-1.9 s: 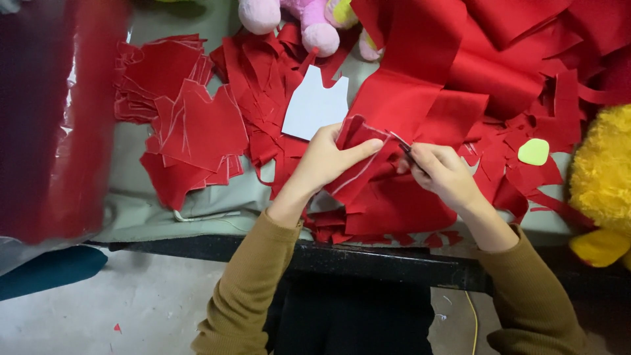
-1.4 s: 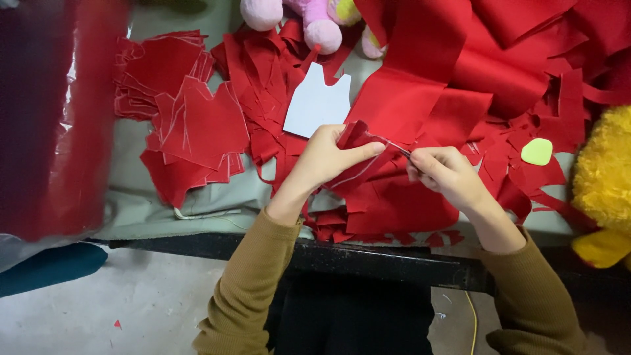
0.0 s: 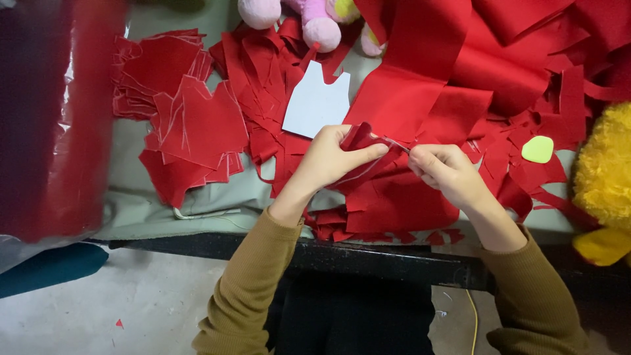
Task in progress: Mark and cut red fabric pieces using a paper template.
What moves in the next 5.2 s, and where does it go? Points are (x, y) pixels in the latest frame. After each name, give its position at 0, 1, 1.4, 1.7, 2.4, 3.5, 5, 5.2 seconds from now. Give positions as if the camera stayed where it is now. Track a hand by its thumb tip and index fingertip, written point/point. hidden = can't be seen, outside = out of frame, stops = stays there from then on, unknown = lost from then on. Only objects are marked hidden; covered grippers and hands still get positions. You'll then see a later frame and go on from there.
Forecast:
red vest-shaped fabric piece with chalk outline: (364, 162) (364, 163) (368, 166) (369, 170) (370, 172) (373, 172) (382, 171) (384, 172)
left hand: (383, 151)/(372, 153) (383, 150)/(370, 154) (390, 159)/(376, 160) (402, 161)/(385, 161) (412, 163)/(397, 161) (411, 162)/(397, 159) (405, 152)/(397, 148) (407, 151)/(401, 147)

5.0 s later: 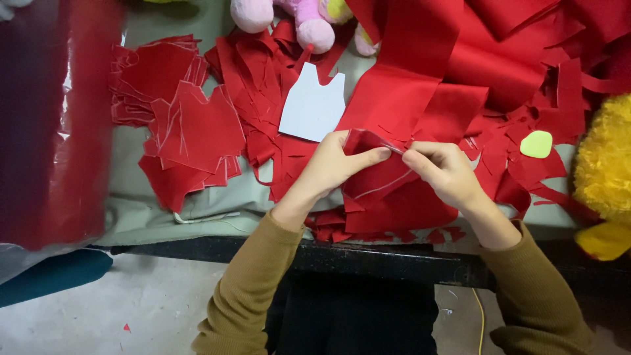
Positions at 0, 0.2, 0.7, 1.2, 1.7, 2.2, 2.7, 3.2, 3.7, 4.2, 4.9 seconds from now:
red vest-shaped fabric piece with chalk outline: (377, 171) (378, 171) (378, 169) (377, 164) (376, 161) (383, 144) (413, 135) (434, 135) (383, 102) (360, 115) (361, 118)
black-handled thread snips: (399, 152) (400, 150) (402, 149) (422, 131) (421, 143) (436, 119) (467, 112) (480, 107) (444, 124) (387, 164) (382, 168)
left hand: (398, 151)/(391, 146) (400, 150)/(395, 145) (397, 150)/(393, 143) (390, 145)/(385, 142) (378, 128)/(382, 122) (289, 88)/(308, 119) (418, 175)/(407, 174) (408, 163)/(410, 152) (360, 118)/(349, 127) (364, 117)/(355, 128) (375, 125)/(364, 125)
right hand: (406, 152)/(411, 174) (407, 151)/(411, 173) (408, 150)/(417, 175) (431, 133)/(424, 154) (407, 148)/(409, 160) (422, 135)/(425, 142) (455, 127)/(457, 151) (472, 115)/(481, 159) (457, 124)/(427, 139) (384, 173)/(373, 175) (376, 181)/(370, 182)

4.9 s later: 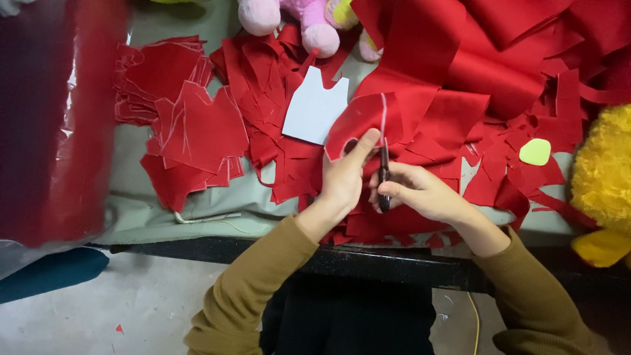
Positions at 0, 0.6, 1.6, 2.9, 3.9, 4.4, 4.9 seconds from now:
red vest-shaped fabric piece with chalk outline: (365, 122) (370, 126) (370, 123) (376, 126) (373, 130) stops
black-handled thread snips: (384, 172) (393, 164) (394, 163) (399, 164) (403, 165) stops
left hand: (379, 129)/(368, 129) (393, 131)/(381, 148) (392, 136)/(381, 125) (400, 145)/(386, 124) (401, 153)/(385, 124) (401, 158)/(394, 152) (413, 154)/(393, 171)
right hand: (378, 185)/(372, 185) (385, 173)/(380, 178) (391, 167)/(383, 177) (395, 166)/(388, 176) (399, 164)/(392, 175) stops

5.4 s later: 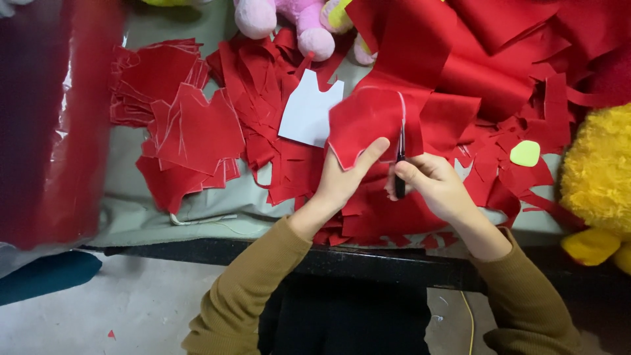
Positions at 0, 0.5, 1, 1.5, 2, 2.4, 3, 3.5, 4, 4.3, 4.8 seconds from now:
red vest-shaped fabric piece with chalk outline: (369, 123) (370, 127) (370, 127) (375, 132) (371, 131) (368, 129) (371, 131) (372, 130) (378, 134) (378, 134) (384, 140)
black-handled thread snips: (400, 161) (403, 159) (405, 155) (409, 152) (411, 154) (409, 155) (413, 154) (413, 153) (418, 152) (418, 150) (424, 147)
left hand: (390, 144)/(372, 116) (394, 153)/(377, 125) (396, 155)/(381, 130) (401, 157)/(386, 133) (397, 158)/(386, 131) (391, 157)/(383, 131) (396, 160)/(389, 137) (396, 159)/(390, 141) (403, 163)/(399, 145) (404, 164)/(399, 146) (408, 168)/(402, 151)
right hand: (397, 165)/(390, 172) (400, 163)/(392, 167) (399, 162)/(390, 166) (404, 156)/(398, 163) (407, 159)/(403, 172) (407, 162)/(402, 176) (410, 160)/(403, 170) (410, 161)/(404, 171) (413, 155)/(407, 170) (412, 156)/(407, 170) (418, 150)/(414, 169)

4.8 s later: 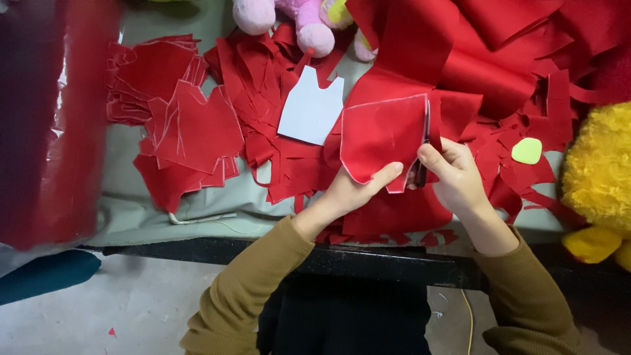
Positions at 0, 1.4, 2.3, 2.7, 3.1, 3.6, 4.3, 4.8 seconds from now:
red vest-shaped fabric piece with chalk outline: (385, 137) (388, 138) (395, 146) (388, 171) (388, 178) (379, 191) stops
black-handled thread snips: (425, 145) (432, 141) (459, 118) (417, 151) (413, 148) (398, 147) stops
left hand: (408, 166)/(403, 149) (409, 170)/(404, 152) (403, 188)/(407, 158) (383, 153)/(389, 117) (386, 141)/(392, 142) (389, 146)/(394, 147) stops
right hand: (419, 147)/(414, 166) (430, 141)/(424, 158) (437, 133)/(440, 145) (399, 169)/(407, 175) (418, 151)/(414, 169) (405, 159)/(396, 164) stops

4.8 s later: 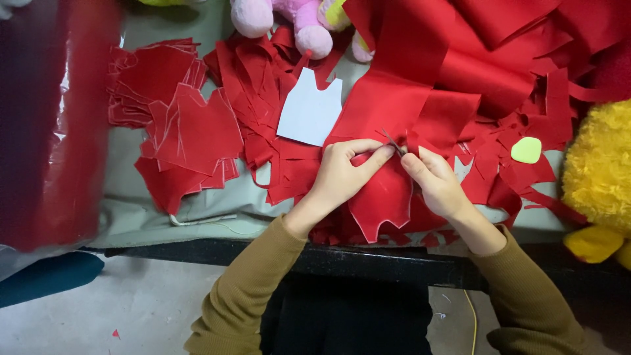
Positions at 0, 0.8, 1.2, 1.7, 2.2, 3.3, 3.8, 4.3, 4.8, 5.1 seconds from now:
red vest-shaped fabric piece with chalk outline: (381, 193) (380, 182) (382, 165) (374, 140) (367, 127) (382, 145) (383, 148) (374, 144) (375, 132) (375, 141)
black-handled thread snips: (398, 149) (431, 133) (454, 102) (521, 101) (421, 133) (415, 137) (423, 165) (450, 142) (420, 135) (420, 135)
left hand: (391, 150)/(396, 152) (378, 135)/(385, 137) (366, 123)/(377, 123) (346, 112)/(357, 112) (334, 110)/(352, 103) (377, 149)/(384, 143) (374, 156)/(381, 144) (351, 139)/(357, 132) (355, 131)/(375, 125) (356, 136)/(373, 131)
right hand: (409, 159)/(396, 167) (430, 134)/(419, 129) (445, 123)/(439, 101) (498, 112)/(487, 95) (404, 150)/(400, 131) (401, 156)/(396, 141) (392, 161)/(396, 167) (428, 140)/(473, 108) (390, 170)/(409, 113) (413, 147)/(434, 96)

